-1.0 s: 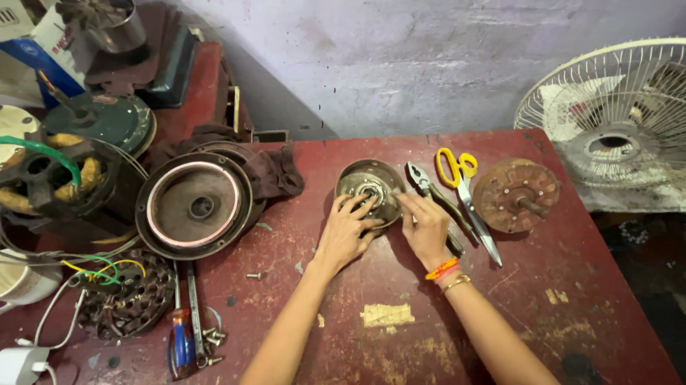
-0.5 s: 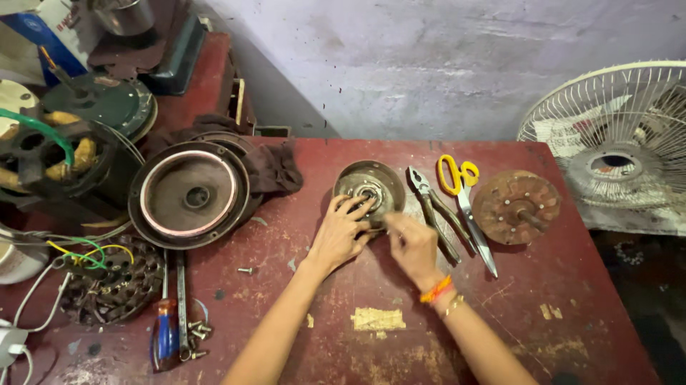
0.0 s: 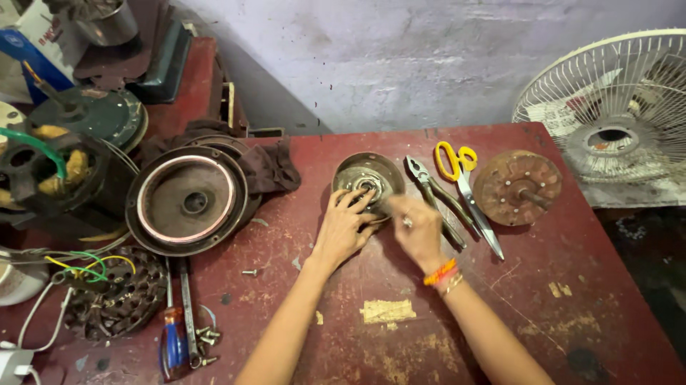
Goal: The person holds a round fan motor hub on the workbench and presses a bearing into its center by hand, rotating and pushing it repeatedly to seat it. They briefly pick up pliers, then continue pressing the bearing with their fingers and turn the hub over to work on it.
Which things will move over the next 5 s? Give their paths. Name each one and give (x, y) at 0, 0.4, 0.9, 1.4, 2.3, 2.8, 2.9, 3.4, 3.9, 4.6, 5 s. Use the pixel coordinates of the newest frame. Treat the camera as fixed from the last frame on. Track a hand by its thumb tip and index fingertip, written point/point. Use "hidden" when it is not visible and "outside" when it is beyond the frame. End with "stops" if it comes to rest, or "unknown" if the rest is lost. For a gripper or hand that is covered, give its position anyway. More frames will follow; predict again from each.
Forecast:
left hand: (376, 229)/(380, 219) (370, 223)/(372, 195) (347, 204)/(329, 157) (346, 202)/(333, 158) (356, 207)/(339, 159) (350, 204)/(328, 157) (350, 207)/(328, 157) (350, 206)/(334, 158) (351, 206)/(333, 157) (351, 207)/(329, 156) (339, 198)/(333, 160)
right hand: (400, 207)/(391, 197) (394, 201)/(389, 196) (387, 212)/(380, 202) (397, 206)/(391, 195) (393, 206)/(385, 194) (403, 203)/(396, 188) (386, 213)/(380, 204) (396, 205)/(388, 196) (397, 202)/(392, 192) (394, 207)/(387, 195) (386, 213)/(380, 203)

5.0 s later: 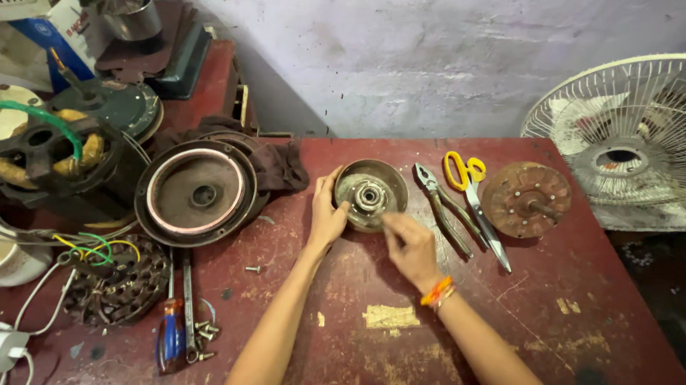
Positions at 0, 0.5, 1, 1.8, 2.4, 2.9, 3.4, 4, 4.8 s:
left hand: (345, 204)/(341, 167) (347, 207)/(340, 172) (348, 206)/(341, 170) (348, 202)/(335, 167) (346, 197)/(339, 171) (343, 191)/(338, 165) (342, 191)/(338, 175) (338, 196)/(339, 165) (341, 190)/(337, 173)
right hand: (391, 222)/(385, 211) (403, 218)/(395, 207) (407, 220)/(393, 207) (409, 214)/(401, 198) (410, 214)/(402, 198) (395, 224)/(386, 210) (388, 230)/(377, 217) (386, 226)/(375, 213) (395, 221)/(388, 206)

